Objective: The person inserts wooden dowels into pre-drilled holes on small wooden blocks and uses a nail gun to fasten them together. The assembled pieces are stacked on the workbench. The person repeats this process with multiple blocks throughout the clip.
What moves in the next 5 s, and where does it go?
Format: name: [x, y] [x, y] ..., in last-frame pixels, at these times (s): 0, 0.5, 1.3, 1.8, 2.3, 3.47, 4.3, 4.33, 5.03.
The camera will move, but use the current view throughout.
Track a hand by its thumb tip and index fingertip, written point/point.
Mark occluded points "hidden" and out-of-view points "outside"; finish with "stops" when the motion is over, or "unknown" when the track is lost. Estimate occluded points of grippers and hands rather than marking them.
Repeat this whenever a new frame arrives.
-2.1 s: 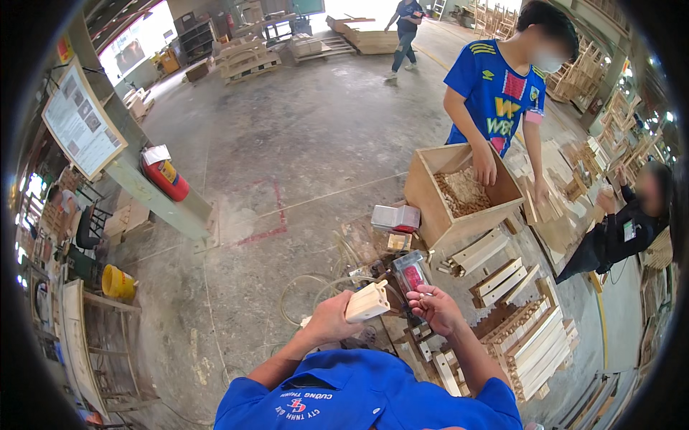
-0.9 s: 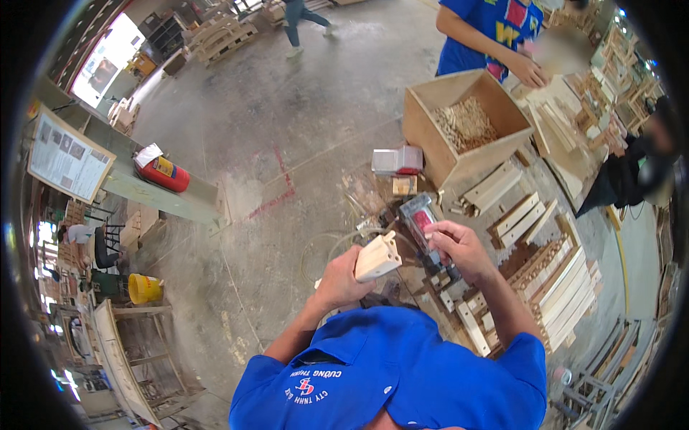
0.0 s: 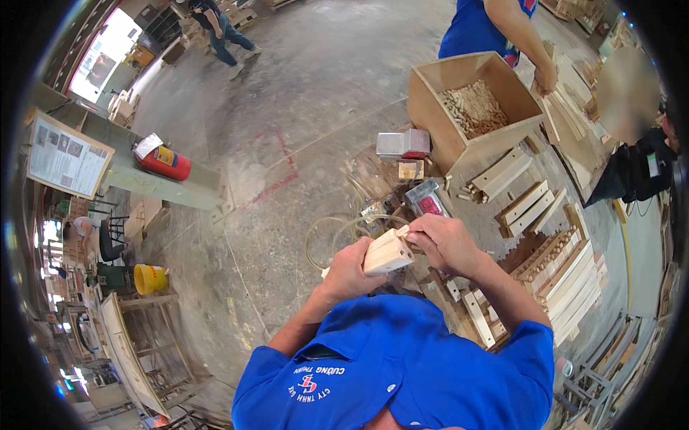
bundle of pale wooden slats with dowels: [374, 258] [373, 254] [368, 252] [369, 253] [363, 255] [352, 253] [376, 255] [378, 255] [422, 258]
small wooden dowel: hidden hidden [437, 231] [407, 246] [406, 249] [378, 241] [405, 249] [407, 250] hidden
small wooden dowel: hidden hidden hidden hidden hidden hidden [416, 255] [419, 256] [466, 271]
left hand: [383, 276]/[376, 248] [390, 271]/[381, 242] [382, 268]/[372, 243] [381, 269]/[374, 241] [377, 268]/[371, 243] [361, 266]/[351, 247] [381, 273]/[376, 246] [384, 273]/[379, 246] [424, 277]/[429, 249]
right hand: [411, 238]/[411, 233] [416, 229]/[418, 226] [440, 230]/[437, 227] [415, 247]/[411, 240] [411, 250]/[411, 245] [409, 256]/[409, 250] [427, 259]/[418, 249] [429, 260]/[421, 250] [471, 279]/[476, 272]

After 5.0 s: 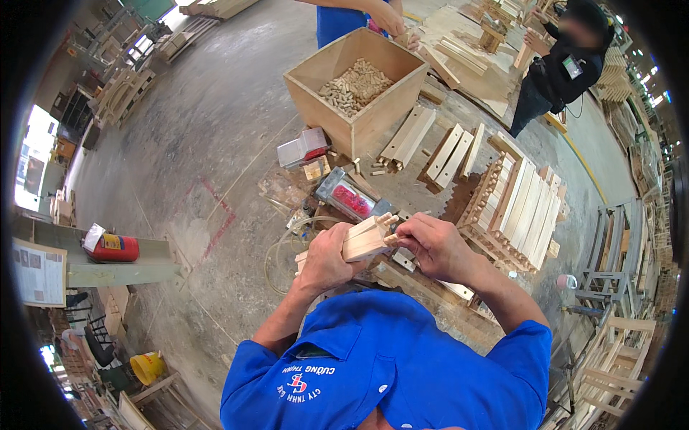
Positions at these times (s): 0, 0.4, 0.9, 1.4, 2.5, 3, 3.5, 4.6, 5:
bundle of pale wooden slats with dowels: [351, 244] [359, 239] [375, 228] [375, 230] [382, 229] [428, 246] [446, 256] [421, 246] [416, 254]
small wooden dowel: [391, 239] [405, 234] [411, 212] [410, 215] [421, 224] [468, 274] hidden hidden hidden
left hand: [362, 261]/[354, 233] [369, 255]/[362, 227] [376, 254]/[385, 224] [383, 256]/[388, 228] [387, 253]/[382, 224] [435, 271]/[440, 243] [454, 285]/[461, 257] [430, 271]/[419, 243] [426, 279]/[415, 248]
right hand: [401, 244]/[401, 235] [413, 241]/[414, 230] [419, 229]/[416, 213] [410, 226]/[406, 215] [422, 236]/[417, 221] [445, 298]/[446, 290] [460, 312]/[461, 306] [491, 285]/[492, 285] [483, 284]/[485, 278]

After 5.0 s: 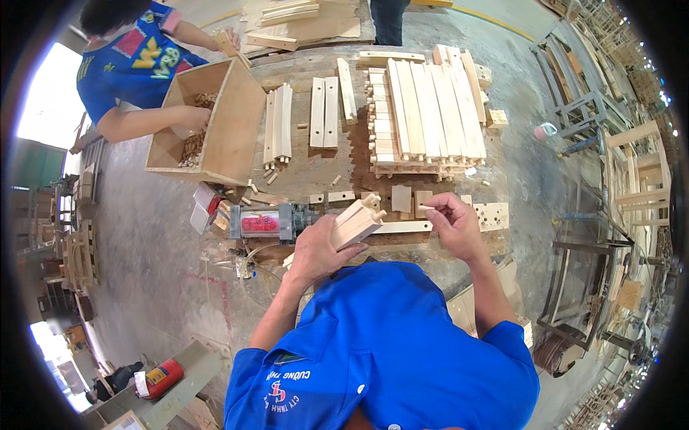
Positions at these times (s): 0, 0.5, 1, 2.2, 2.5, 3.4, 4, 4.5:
bundle of pale wooden slats with dowels: [339, 231] [337, 232] [337, 236] [365, 214] [379, 206] [386, 215] stops
small wooden dowel: [426, 207] [376, 218] [376, 222] hidden hidden hidden hidden hidden
left hand: [364, 248]/[337, 225] [360, 251]/[334, 228] [362, 253]/[334, 233] [394, 234]/[378, 201] [409, 226]/[392, 197] [413, 230]/[402, 198] [225, 249]/[214, 243] [229, 248]/[229, 250]
right hand: [427, 213]/[426, 206] [386, 223]/[380, 214] [384, 223]/[381, 217] [459, 221]/[459, 213] [465, 226]/[464, 218] [424, 218]/[429, 202] [385, 238]/[386, 202] [384, 239]/[385, 203]

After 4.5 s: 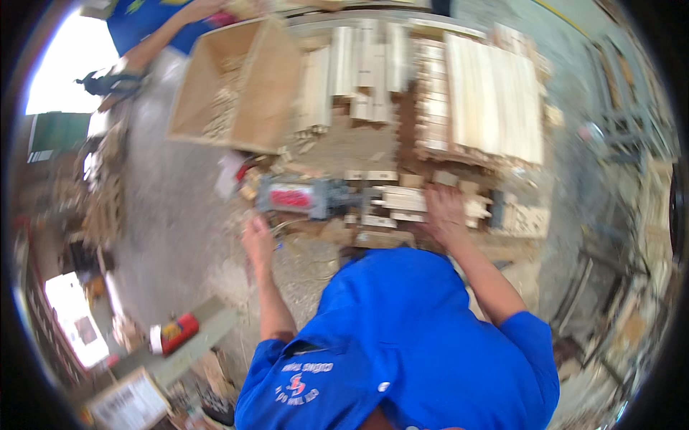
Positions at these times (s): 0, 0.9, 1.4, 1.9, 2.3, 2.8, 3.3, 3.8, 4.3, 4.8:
bundle of pale wooden slats with dowels: [431, 202] [440, 204] [439, 203] [439, 204] [436, 203] [419, 194] [383, 119] [383, 101] [387, 106] [429, 92]
thin metal air valve lever: hidden [250, 226] [248, 229] [247, 230] [246, 231] [239, 236] [246, 243] hidden hidden hidden
left hand: [256, 217]/[256, 218] [261, 217]/[259, 219] [261, 222]/[261, 224] [262, 220]/[261, 223] [267, 215]/[262, 218] [266, 221]/[259, 220] [282, 216]/[275, 211] [281, 224]/[276, 220] [285, 223]/[281, 219] [293, 210]/[289, 205]
right hand: [420, 224]/[428, 188] [419, 223]/[434, 186] [424, 222]/[436, 184] [424, 223]/[436, 184] [442, 216]/[445, 186] [445, 210]/[446, 186] [394, 83]/[372, 95] [389, 68]/[374, 76] [387, 85]/[386, 96] [426, 97]/[455, 94]

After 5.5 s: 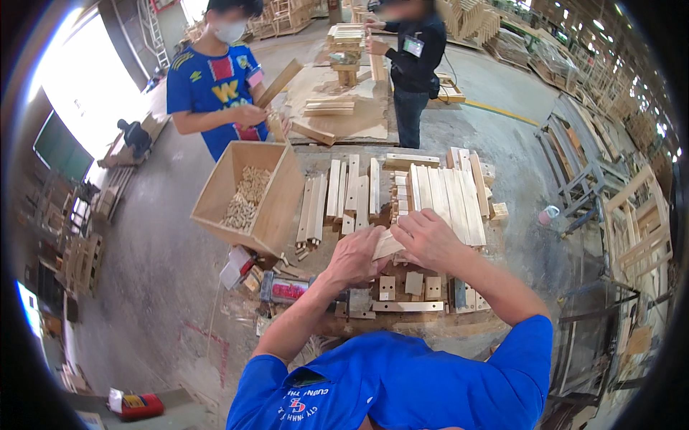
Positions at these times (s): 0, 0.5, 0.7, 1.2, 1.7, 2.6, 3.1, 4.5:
bundle of pale wooden slats with dowels: [390, 242] [392, 193] [399, 195] [404, 202] stops
left hand: [386, 255]/[382, 226] [397, 213]/[375, 207] [406, 215]/[383, 205] [410, 219]/[395, 205] [381, 228]/[379, 229] [351, 256]/[351, 250] [339, 264]/[341, 256] [355, 291]/[354, 282]
right hand: [405, 250]/[400, 226] [470, 225]/[478, 211] [480, 229]/[487, 217] [475, 225]/[487, 213] [480, 243]/[489, 237] [410, 322]/[423, 314] [383, 334]/[395, 328] [397, 353]/[406, 342]

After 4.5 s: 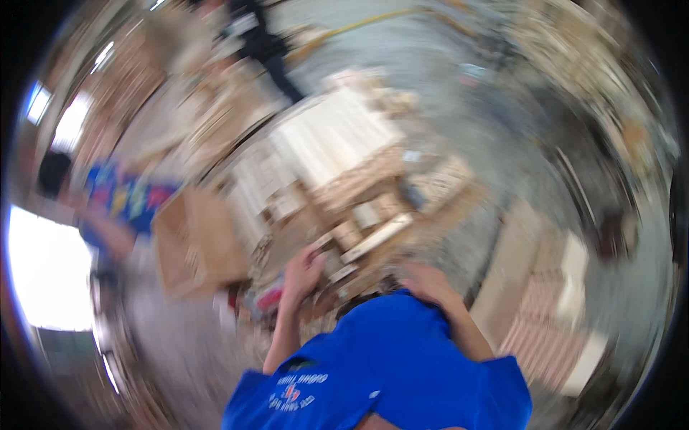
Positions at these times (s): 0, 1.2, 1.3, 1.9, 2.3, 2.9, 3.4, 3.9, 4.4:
bundle of pale wooden slats with dowels: [245, 215] [236, 224] [235, 222] [279, 214] [278, 229] [283, 232] [286, 238] [284, 239] [292, 238]
left hand: [318, 257]/[313, 249] [255, 226]/[240, 230] [254, 227]/[240, 231] [304, 242]/[279, 234] [285, 240]/[279, 233] [278, 241]/[288, 231] [284, 233]/[287, 227] [285, 236]/[286, 228] [300, 238]/[297, 231]
right hand: [399, 283]/[401, 267] [365, 248]/[360, 236] [363, 248]/[358, 236] [289, 234]/[285, 220] [296, 233]/[288, 230] [299, 247]/[289, 231] [308, 249]/[292, 229] [313, 249]/[293, 226] [316, 249]/[298, 218]

